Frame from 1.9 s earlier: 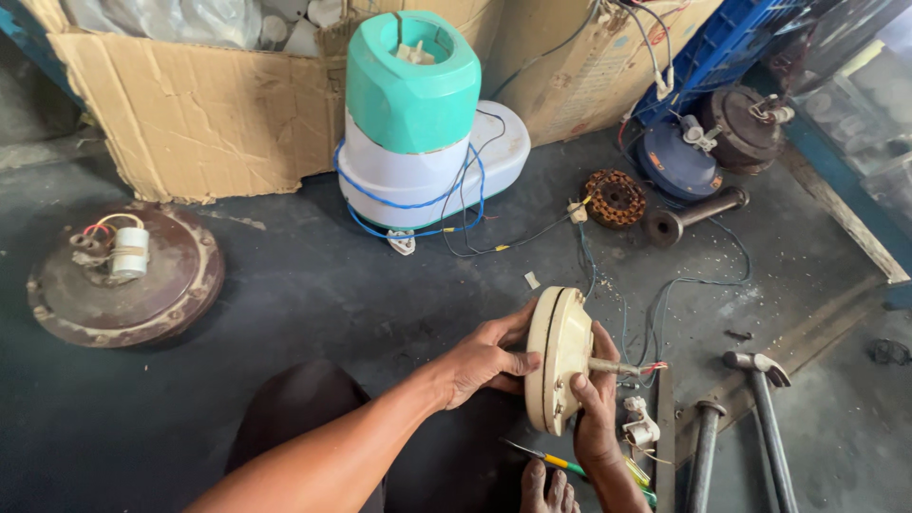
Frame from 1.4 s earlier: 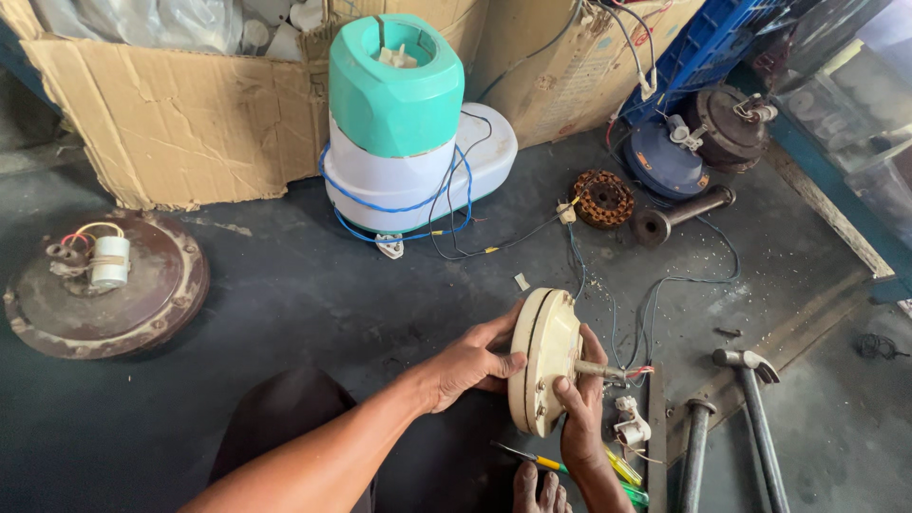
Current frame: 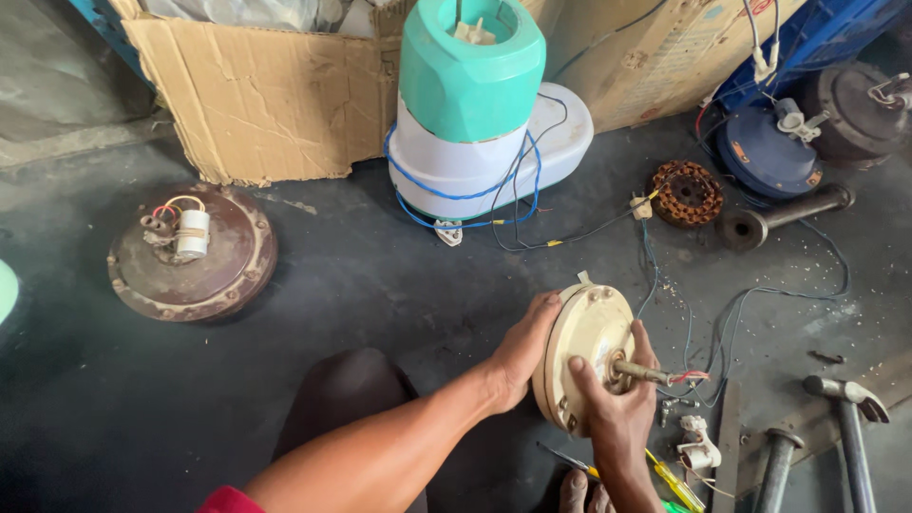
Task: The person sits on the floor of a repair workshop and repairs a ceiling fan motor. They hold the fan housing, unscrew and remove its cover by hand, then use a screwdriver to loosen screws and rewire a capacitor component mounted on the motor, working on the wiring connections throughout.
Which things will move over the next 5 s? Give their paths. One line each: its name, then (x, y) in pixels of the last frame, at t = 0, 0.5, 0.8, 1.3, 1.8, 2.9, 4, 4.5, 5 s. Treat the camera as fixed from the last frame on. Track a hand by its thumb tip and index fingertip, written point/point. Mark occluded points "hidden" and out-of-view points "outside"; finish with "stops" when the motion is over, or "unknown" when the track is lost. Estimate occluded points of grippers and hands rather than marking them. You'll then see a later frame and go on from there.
cream ceiling fan motor: (589, 359) (589, 365) (590, 364) (588, 362) (577, 351) (580, 358) (548, 332) (549, 333) (556, 337)
left hand: (552, 300)/(575, 297) (558, 300)/(576, 302) (560, 302)/(587, 301) (553, 307)/(572, 312) (533, 297)/(553, 308) (551, 289)/(548, 310) (504, 274)/(485, 299) (511, 275)/(492, 311) (581, 340)/(597, 309)
right hand: (576, 361)/(638, 327) (576, 397)/(632, 325) (582, 361)/(638, 342) (575, 362)/(640, 340) (539, 354)/(629, 326) (651, 327)/(633, 350) (595, 309)/(598, 286) (611, 300)/(610, 310) (652, 361)/(658, 363)

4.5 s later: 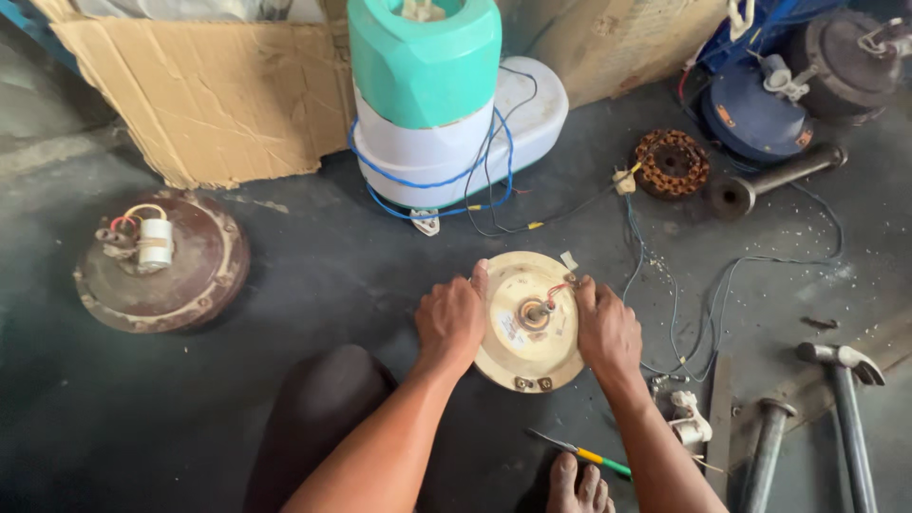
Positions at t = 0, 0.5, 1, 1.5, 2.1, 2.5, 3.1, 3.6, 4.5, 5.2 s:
left hand: (483, 265)/(468, 302) (555, 328)/(569, 295) (567, 336)/(542, 316) (561, 327)/(562, 301) (523, 273)/(496, 252) (477, 295)/(471, 277) (471, 314)/(455, 291) (471, 312)/(457, 298) (475, 300)/(467, 283) (474, 302)/(468, 295)
right hand: (590, 283)/(591, 292) (632, 343)/(640, 344) (651, 388)/(649, 382) (611, 382)/(604, 355) (604, 393)/(592, 373) (570, 464)/(559, 446) outside/(512, 501) (510, 499)/(509, 479) (567, 439)/(568, 429) (551, 399)/(551, 382)

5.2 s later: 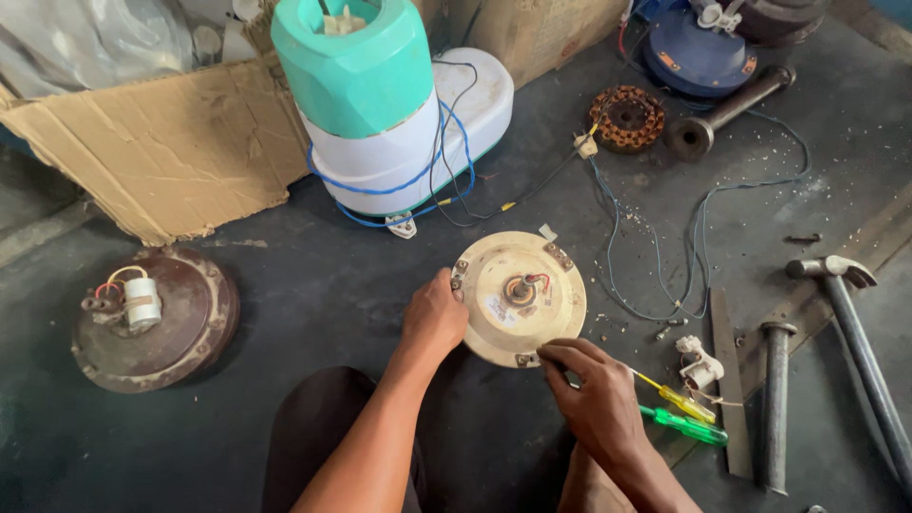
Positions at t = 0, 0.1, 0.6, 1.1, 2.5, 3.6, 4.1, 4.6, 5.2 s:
small yellow screwdriver: (675, 398) (675, 398) (675, 398) (654, 395) (556, 379) (535, 375) (543, 369) (553, 366) (536, 374)
left hand: (458, 291)/(452, 285) (457, 290)/(452, 285) (455, 293)/(448, 284) (448, 298)/(445, 288) (443, 304)/(440, 290) (447, 300)/(442, 266) stops
right hand: (546, 365)/(543, 349) (544, 363)/(540, 347) (617, 379)/(607, 368) (676, 404)/(674, 380) (546, 382)/(551, 370) (525, 379)/(523, 349) (524, 365)/(522, 334) (533, 372)/(547, 342) (532, 379)/(524, 358)

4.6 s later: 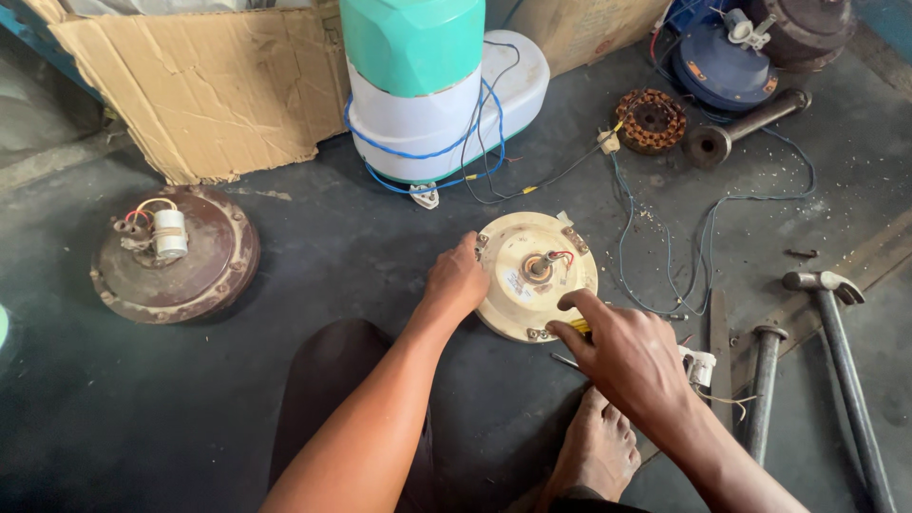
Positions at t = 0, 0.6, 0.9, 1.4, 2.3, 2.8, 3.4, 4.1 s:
small yellow screwdriver: (577, 328) (565, 329) (573, 325) (573, 325) (613, 330) (632, 333) hidden hidden
left hand: (473, 264)/(468, 233) (474, 261)/(473, 235) (475, 263)/(472, 236) (473, 262)/(469, 234) (464, 261)/(465, 261) (473, 259)/(469, 252) (458, 266)/(456, 265) (461, 268)/(458, 265)
right hand: (558, 331)/(572, 306) (560, 334)/(554, 314) (553, 326)/(568, 309) (552, 330)/(563, 316) (661, 329)/(670, 326) (605, 332)/(608, 320) (564, 340)/(563, 326) (554, 351)/(552, 328)

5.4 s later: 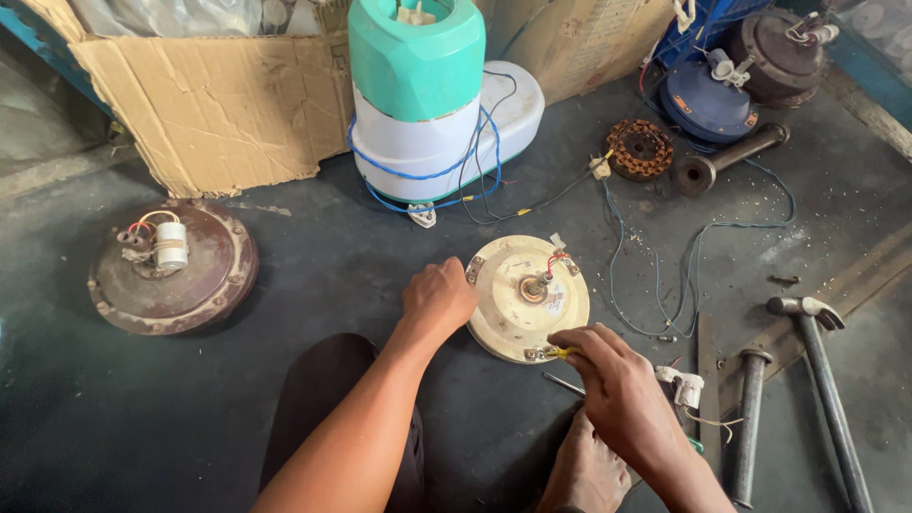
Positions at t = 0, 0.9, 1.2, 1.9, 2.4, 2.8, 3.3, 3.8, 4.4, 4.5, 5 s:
small yellow screwdriver: (564, 352) (562, 351) (561, 349) (606, 322) (606, 325) (603, 323) (604, 324) (640, 304) (689, 338) (691, 339) (693, 344)
left hand: (459, 285)/(455, 281) (469, 270)/(469, 256) (471, 271)/(465, 270) (455, 286)/(451, 281) (460, 279)/(457, 274) (460, 280)/(458, 275) (460, 281)/(458, 276) (457, 287)/(454, 286) (509, 372)/(507, 382) (516, 377)/(514, 381) (540, 286)/(545, 249)
right hand: (571, 357)/(559, 338) (557, 358)/(561, 346) (559, 340)/(572, 324) (597, 323)/(607, 290) (596, 320)/(603, 299) (595, 326)/(597, 299) (599, 328)/(597, 307) (636, 291)/(642, 272) (671, 332)/(688, 334) (671, 334)/(688, 337) (664, 332)/(676, 329)

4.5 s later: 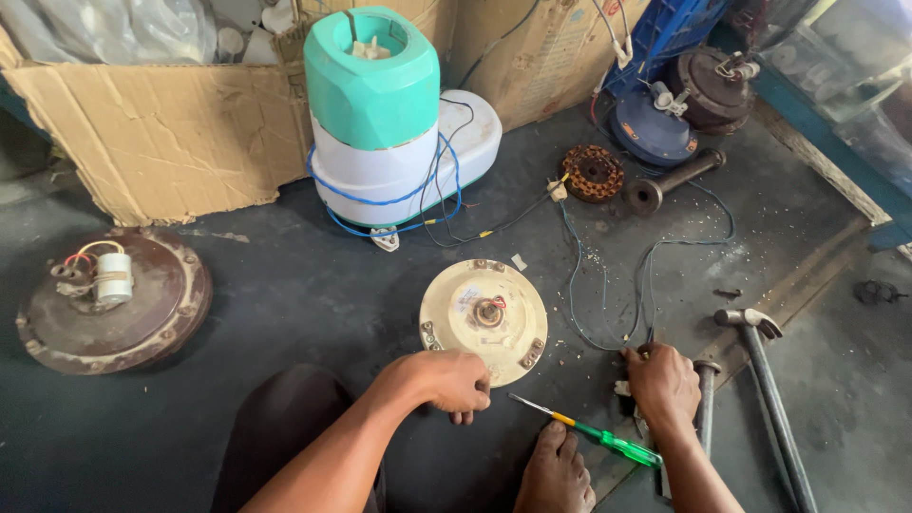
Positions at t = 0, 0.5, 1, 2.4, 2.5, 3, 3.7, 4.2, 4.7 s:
cream ceiling fan motor: (483, 322) (485, 322) (481, 324) (480, 319) (483, 315) (487, 301) stops
small yellow screwdriver: (644, 355) (645, 360) (589, 371) (555, 335) (555, 327) (552, 312) (560, 292) (538, 309) (592, 289)
left hand: (477, 401)/(476, 405) (496, 310)/(500, 274) (491, 315)/(504, 307) (508, 304)/(505, 284) (502, 299)/(504, 282) (502, 292)/(512, 271) (513, 300)/(516, 279) stops
right hand: (626, 350)/(642, 352) (618, 350)/(630, 346) (575, 370)/(580, 360) (566, 345)/(558, 332) (562, 335)/(557, 319) (563, 315)/(557, 317) (538, 307)/(549, 305) (539, 311)/(546, 302) (566, 300)/(567, 314)

